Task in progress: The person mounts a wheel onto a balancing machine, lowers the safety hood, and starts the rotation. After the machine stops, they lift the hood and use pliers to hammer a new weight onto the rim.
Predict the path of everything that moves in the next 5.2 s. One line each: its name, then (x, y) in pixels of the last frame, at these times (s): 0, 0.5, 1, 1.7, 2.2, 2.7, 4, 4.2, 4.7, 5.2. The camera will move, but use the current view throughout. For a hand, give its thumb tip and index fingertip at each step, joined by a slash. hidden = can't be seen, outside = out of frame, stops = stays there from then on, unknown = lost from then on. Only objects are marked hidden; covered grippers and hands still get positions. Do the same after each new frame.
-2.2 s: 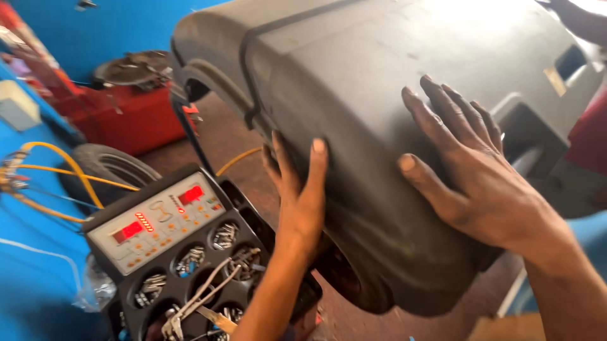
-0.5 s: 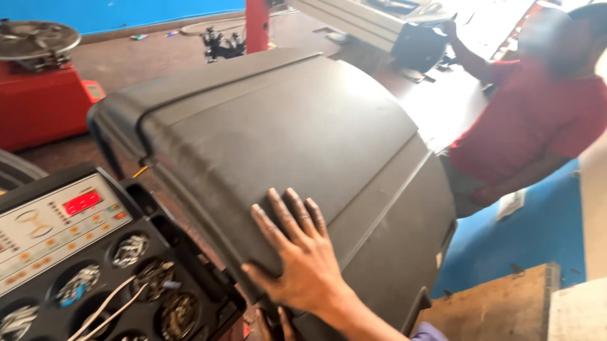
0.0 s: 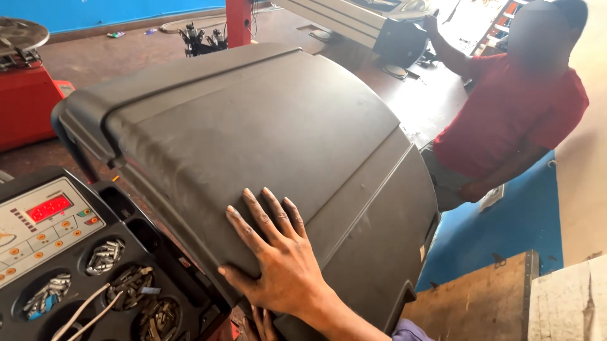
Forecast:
dark grey safety hood: (280, 170) (274, 180) (295, 198) (286, 204) (288, 208) (288, 211) (285, 211) (285, 212) (285, 210) (290, 208)
right hand: (224, 272)/(232, 209) (239, 265)/(250, 205) (240, 253)/(258, 194) (242, 250)/(258, 194) (243, 250)/(257, 194) (243, 249)/(258, 194) (242, 250)/(258, 194) (242, 250)/(258, 193) (243, 248)/(258, 192) (243, 245)/(259, 190)

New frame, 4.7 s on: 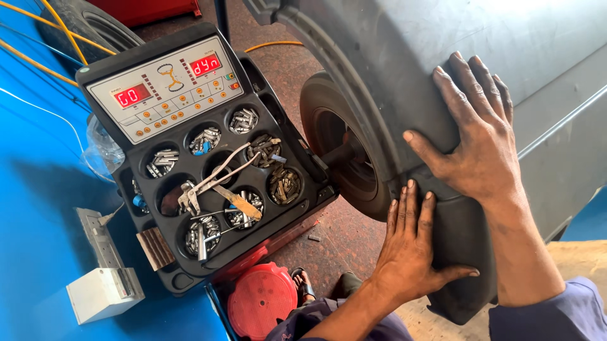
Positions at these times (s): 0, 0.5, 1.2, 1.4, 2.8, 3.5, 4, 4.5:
dark grey safety hood: (460, 102) (466, 101) (469, 98) (470, 96) (477, 102) (471, 91) (469, 90) (469, 86)

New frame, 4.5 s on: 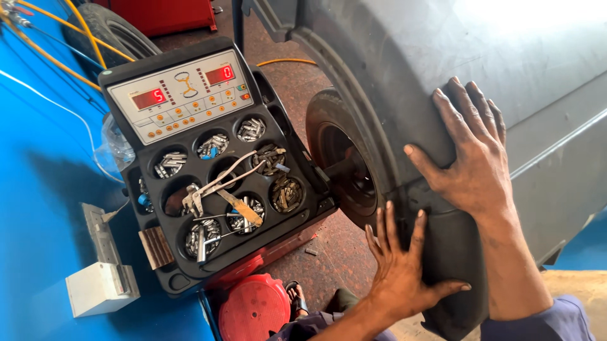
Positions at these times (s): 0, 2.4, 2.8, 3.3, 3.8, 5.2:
car wheel with black tire: (341, 161) (385, 166) (390, 163) (390, 159) (390, 164) (379, 141)
left hand: (466, 294)/(415, 209) (440, 218)/(386, 216) (442, 177)/(385, 191) (442, 173)/(394, 180) (434, 162)/(382, 179) (369, 226)/(358, 229)
right hand: (405, 149)/(438, 93) outside (383, 113)/(380, 87) (397, 127)/(391, 103) (392, 123)/(385, 102) (281, 172)/(251, 155)

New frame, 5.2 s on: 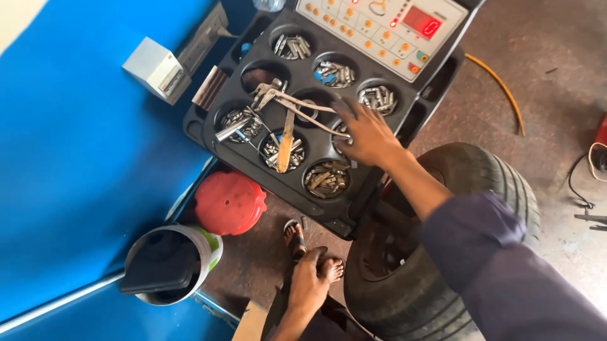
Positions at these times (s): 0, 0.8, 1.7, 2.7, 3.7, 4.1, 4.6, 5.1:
metal wheel weight pliers: (296, 106) (306, 104) (404, 168) (402, 191) (402, 205) (397, 206) (397, 203) (387, 206)
left hand: (331, 261)/(324, 249) (331, 185)/(325, 170) (332, 178)/(339, 164) (340, 170)/(336, 163) (327, 174)/(338, 163) (330, 176)/(331, 167) (329, 172)/(332, 173) (327, 171)/(324, 173)
right hand: (336, 143)/(337, 102) (338, 149)/(342, 117) (399, 221)/(396, 203) (399, 240)/(395, 223) (400, 249)/(403, 229) (397, 252)/(401, 229) (395, 251)/(393, 230) (389, 256)/(387, 233)

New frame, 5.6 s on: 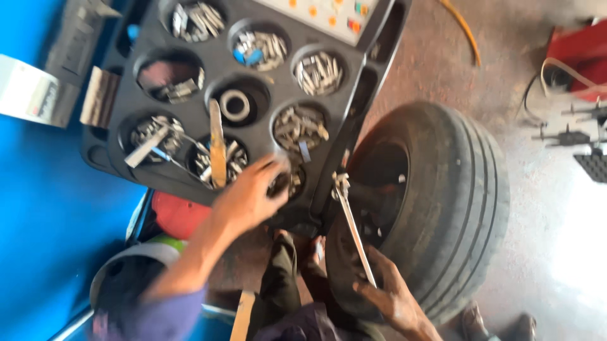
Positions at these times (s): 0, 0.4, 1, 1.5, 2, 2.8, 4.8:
metal wheel weight pliers: (352, 229) (360, 192) (423, 132) (415, 112) (404, 88) (368, 132) (206, 68)
small clip-on wheel weight: hidden hidden (359, 221) (365, 198) (371, 175) (362, 176) hidden
left hand: (287, 189)/(287, 173) (305, 246)/(305, 240) (355, 196)/(354, 188) (366, 182)/(364, 177) (370, 177)/(366, 174) (360, 180)/(348, 181) unknown
right hand: (358, 286)/(364, 248) (372, 225)/(362, 227) (441, 186)/(427, 163) (440, 166)/(424, 143) (445, 114)/(425, 100) (378, 122)/(375, 117) (268, 71)/outside

